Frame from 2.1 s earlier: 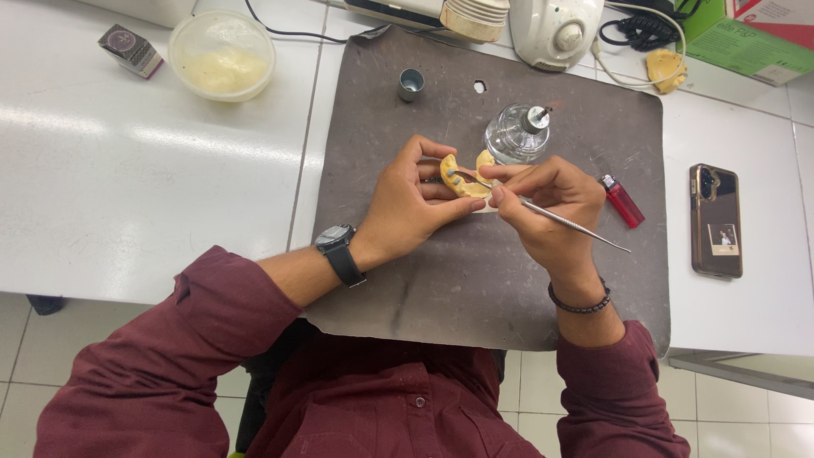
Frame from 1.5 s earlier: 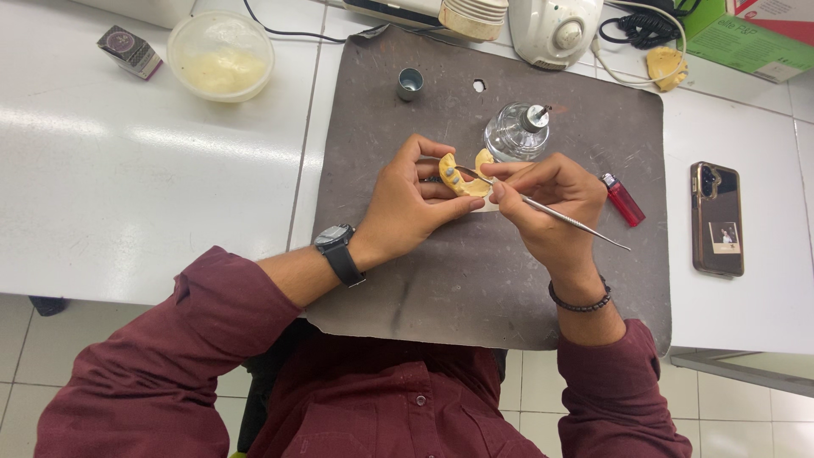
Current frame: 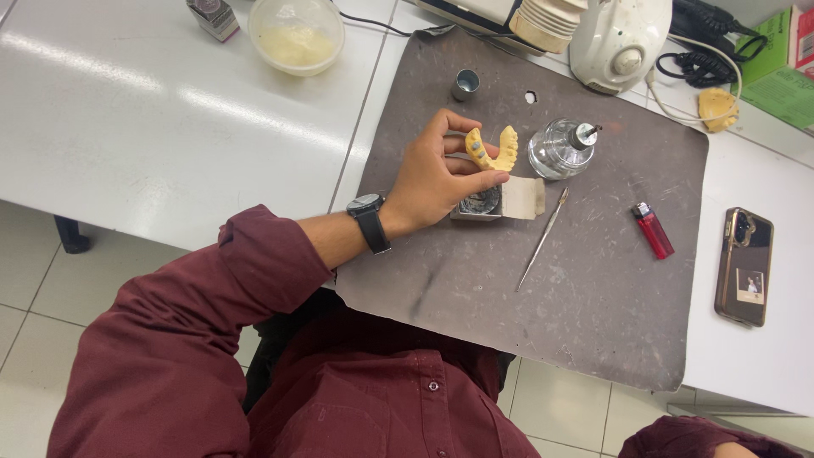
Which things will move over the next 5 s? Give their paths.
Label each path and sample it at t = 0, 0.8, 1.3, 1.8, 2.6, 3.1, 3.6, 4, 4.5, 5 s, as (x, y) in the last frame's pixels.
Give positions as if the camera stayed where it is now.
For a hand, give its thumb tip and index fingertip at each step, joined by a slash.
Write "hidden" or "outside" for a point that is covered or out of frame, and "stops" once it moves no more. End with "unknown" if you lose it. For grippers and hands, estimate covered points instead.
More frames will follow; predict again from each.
yellow dental arch model: (492, 155) (487, 156) (477, 153) (473, 153) (475, 154) (476, 154) (473, 138) (478, 150) stops
metal wax carving tool: (543, 238) (543, 238) (533, 243) (760, 186) (646, 183) (647, 183) (570, 194) (551, 218) (544, 219) (638, 204)
left hand: (500, 177)/(477, 130) (493, 177)/(472, 131) (484, 175)/(462, 130) (478, 173)/(457, 131) (481, 176)/(461, 131) (480, 177)/(462, 132) (483, 157)/(455, 113) (489, 171)/(466, 125) stops

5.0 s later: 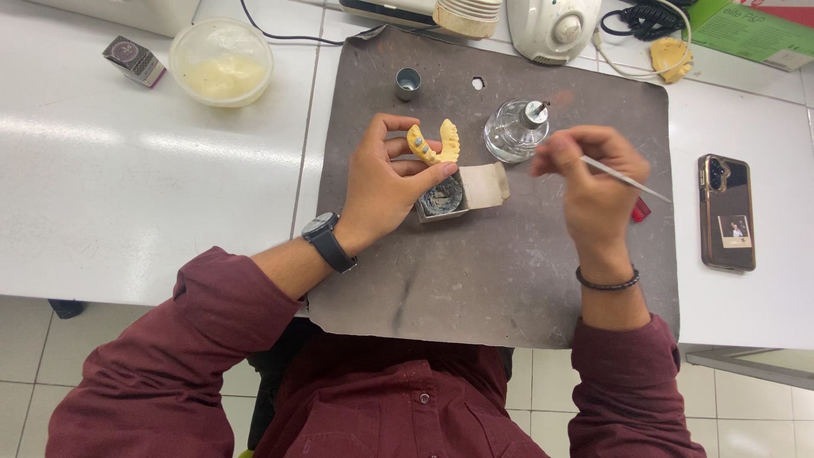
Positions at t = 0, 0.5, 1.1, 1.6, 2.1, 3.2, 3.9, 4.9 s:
yellow dental arch model: (434, 148) (438, 152) (462, 175) (432, 139) (433, 140) (468, 183) stops
metal wax carving tool: (604, 169) (622, 148) (550, 198) (522, 215) (525, 199) (550, 211) stops
left hand: (447, 167)/(416, 125) (450, 172)/(421, 128) (469, 192)/(443, 146) (447, 156)/(411, 117) (449, 157)/(413, 117) (481, 204)/(456, 155) stops
right hand: (552, 143)/(556, 140) (591, 118)/(600, 125) (510, 176)/(521, 176) (481, 204)/(483, 197) (489, 188)/(490, 183) (498, 184)/(518, 193) (496, 184)/(515, 191) (504, 179)/(520, 186)

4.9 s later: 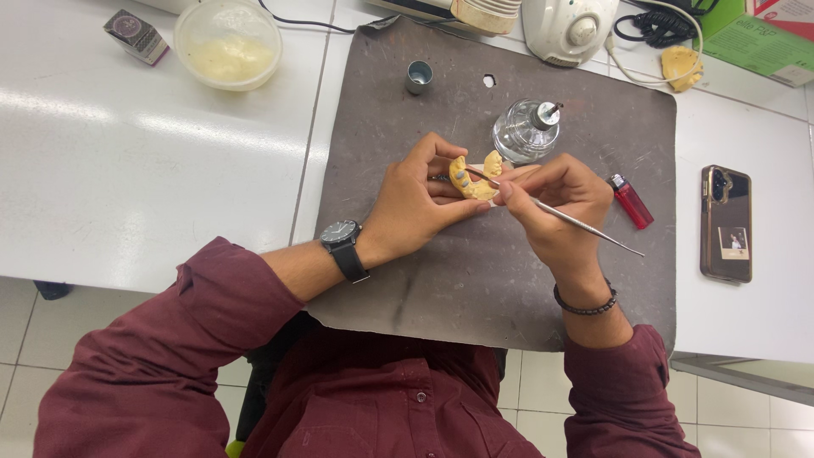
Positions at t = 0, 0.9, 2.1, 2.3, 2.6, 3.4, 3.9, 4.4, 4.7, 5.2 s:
yellow dental arch model: (473, 183) (462, 163) (447, 137) (446, 140) (446, 141) (465, 169) (465, 169) (465, 169) (466, 167) (467, 156)
metal wax carving tool: (555, 212) (601, 165) (529, 209) (519, 209) (518, 203) (545, 207) (541, 208) (546, 206) (577, 194) (521, 200)
left hand: (482, 203)/(461, 152) (471, 185)/(450, 133) (460, 160)/(431, 110) (461, 163)/(432, 114) (460, 163)/(431, 115) (478, 189)/(453, 143) (477, 188)/(454, 144) (477, 189)/(454, 144) (478, 190)/(452, 141) (471, 177)/(452, 129)
right hand: (511, 180)/(526, 188) (584, 136)/(593, 137) (486, 191)/(502, 198) (480, 190)/(495, 198) (486, 186)/(500, 193) (499, 174)/(513, 185) (495, 173)/(509, 184) (499, 171)/(513, 179) (540, 155)/(548, 160) (483, 182)/(498, 153)

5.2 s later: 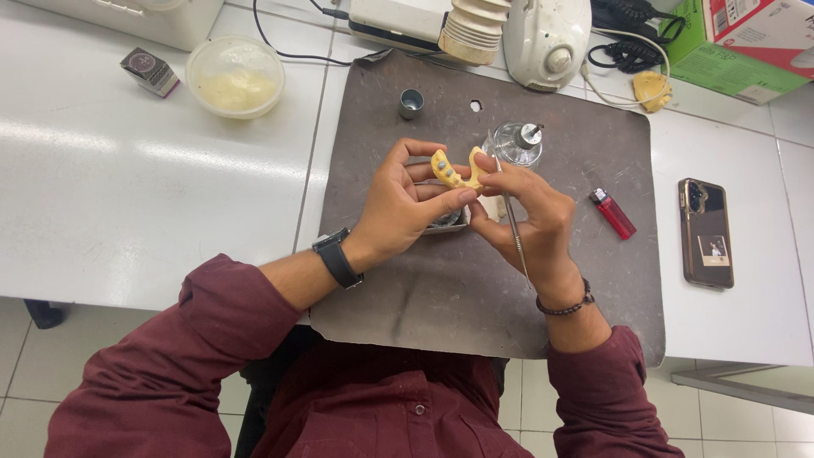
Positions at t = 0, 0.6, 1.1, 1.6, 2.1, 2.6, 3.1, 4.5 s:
yellow dental arch model: (458, 174) (481, 175) (468, 165) (471, 186) (465, 187) (445, 158) (444, 158) (437, 157)
metal wax carving tool: (510, 214) (538, 219) (587, 207) (631, 178) (617, 173) (595, 183) (593, 186) (508, 201)
left hand: (462, 194)/(443, 150) (460, 193)/(461, 154) (454, 191)/(439, 129) (453, 213)/(467, 150) (448, 208)/(461, 152) (436, 173)/(432, 126) (436, 172)/(431, 125) (435, 170)/(420, 131)
right hand: (473, 199)/(486, 171) (490, 193)/(510, 169) (615, 185)/(559, 163) (638, 144)/(627, 161) (593, 141)/(605, 153) (569, 152)/(579, 153) (565, 151)/(576, 154) (472, 198)/(478, 196)

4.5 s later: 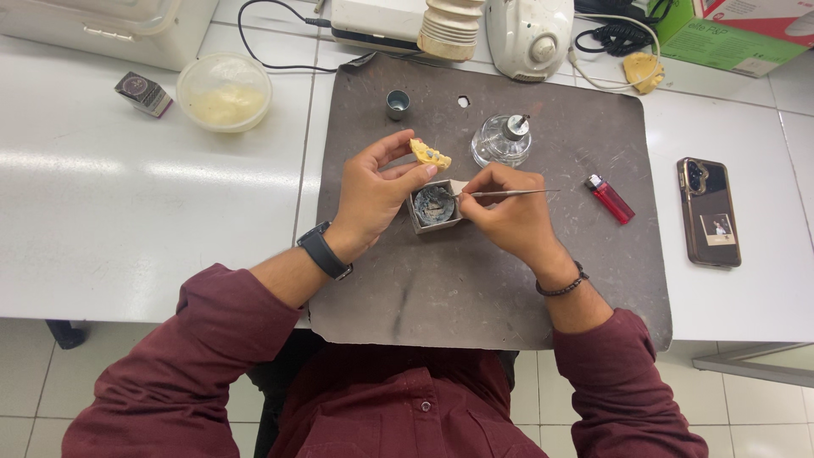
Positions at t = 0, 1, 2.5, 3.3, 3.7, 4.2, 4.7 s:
yellow dental arch model: (430, 155) (453, 177) (451, 172) stops
metal wax carving tool: (504, 193) (551, 206) (606, 171) (578, 179) (504, 201) stops
left hand: (428, 168)/(412, 131) (453, 198)/(439, 154) (446, 190)/(437, 145) (438, 186)/(433, 141) (437, 194)/(434, 146) stops
right hand: (467, 193)/(474, 191) (496, 185)/(508, 189) (561, 136)/(573, 138) (547, 154)/(547, 142) (455, 197)/(469, 171) stops

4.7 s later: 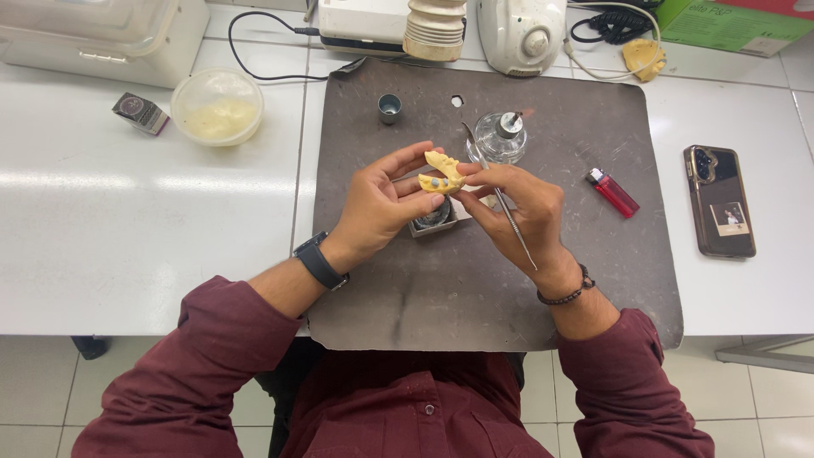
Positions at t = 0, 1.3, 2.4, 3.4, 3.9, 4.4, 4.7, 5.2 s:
yellow dental arch model: (443, 174) (435, 164) (434, 161) (426, 142) (439, 156) (454, 179) stops
metal wax carving tool: (500, 197) (571, 153) (541, 166) (502, 195) (575, 155) (549, 192) (543, 199) (546, 199)
left hand: (435, 199)/(431, 144) (428, 188)/(419, 131) (427, 187)/(417, 130) (427, 165)/(402, 117) (435, 183)/(417, 131) (446, 210)/(438, 148) stops
right hand: (456, 194)/(470, 175) (562, 125)/(557, 124) (523, 142)/(528, 140) (467, 200)/(469, 192) (534, 153)/(532, 145) (497, 184)/(513, 187) (490, 190)/(507, 193) (490, 191)/(508, 195)

